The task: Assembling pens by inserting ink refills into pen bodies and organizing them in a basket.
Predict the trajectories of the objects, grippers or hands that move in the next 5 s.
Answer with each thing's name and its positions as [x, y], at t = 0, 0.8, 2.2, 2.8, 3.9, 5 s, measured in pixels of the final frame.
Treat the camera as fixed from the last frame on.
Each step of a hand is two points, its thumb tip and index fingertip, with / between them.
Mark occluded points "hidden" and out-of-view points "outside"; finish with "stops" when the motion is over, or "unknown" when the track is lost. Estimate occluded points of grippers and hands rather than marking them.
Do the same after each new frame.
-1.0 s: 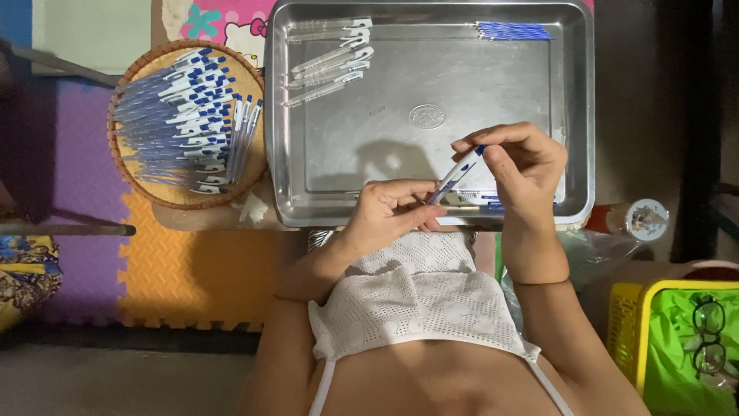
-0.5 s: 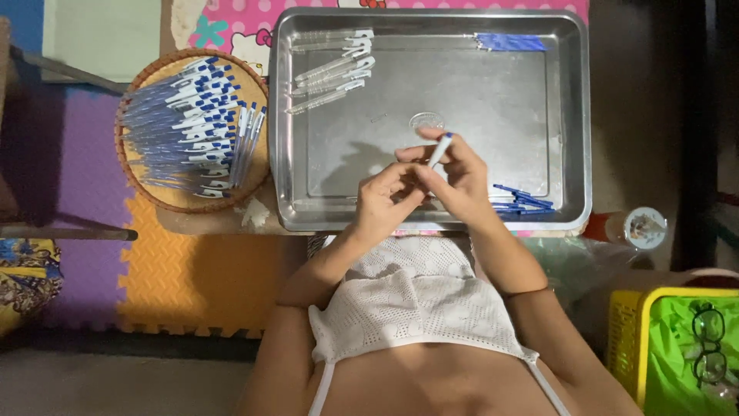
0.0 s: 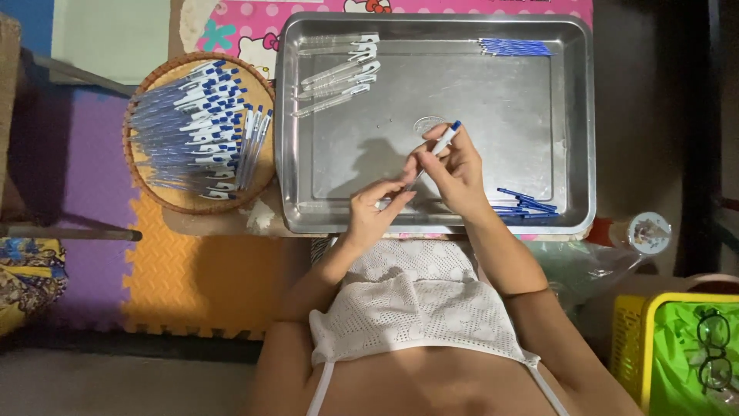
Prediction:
assembled blue and white pen: [420, 164] [424, 168] [265, 120] [261, 147] stops
left hand: [416, 192]/[409, 182] [411, 189]/[410, 184] [262, 157]/[264, 155] [302, 137]/[295, 122] [398, 111]/[402, 104] [416, 111]/[424, 102]
right hand: [422, 153]/[427, 132] [426, 151]/[423, 127] [457, 129]/[459, 80] [576, 100]/[592, 65] [535, 47]/[535, 42] [465, 117]/[462, 111]

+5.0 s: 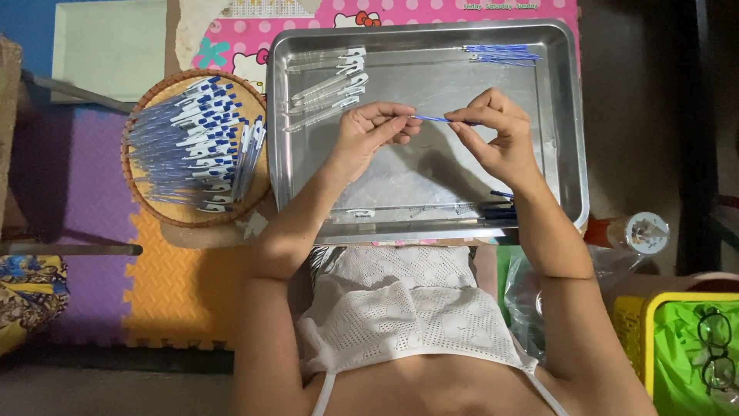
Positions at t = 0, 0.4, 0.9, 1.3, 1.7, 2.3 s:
blue ink refill: [445, 119] [458, 119] [451, 106] [475, 85] [472, 91] [464, 99]
clear pen barrel with white clip: [322, 117] [322, 117] [322, 117] [326, 113] [363, 104] [387, 110]
left hand: [404, 118]/[411, 109] [416, 129]/[414, 120] [412, 123]/[403, 83] [345, 115]/[343, 103] [370, 108]/[377, 84] [391, 118]/[405, 101]
right hand: [451, 123]/[448, 117] [464, 118]/[459, 112] [453, 99]/[434, 99] [485, 81]/[466, 77] [479, 83]/[461, 82] [459, 93]/[443, 93]

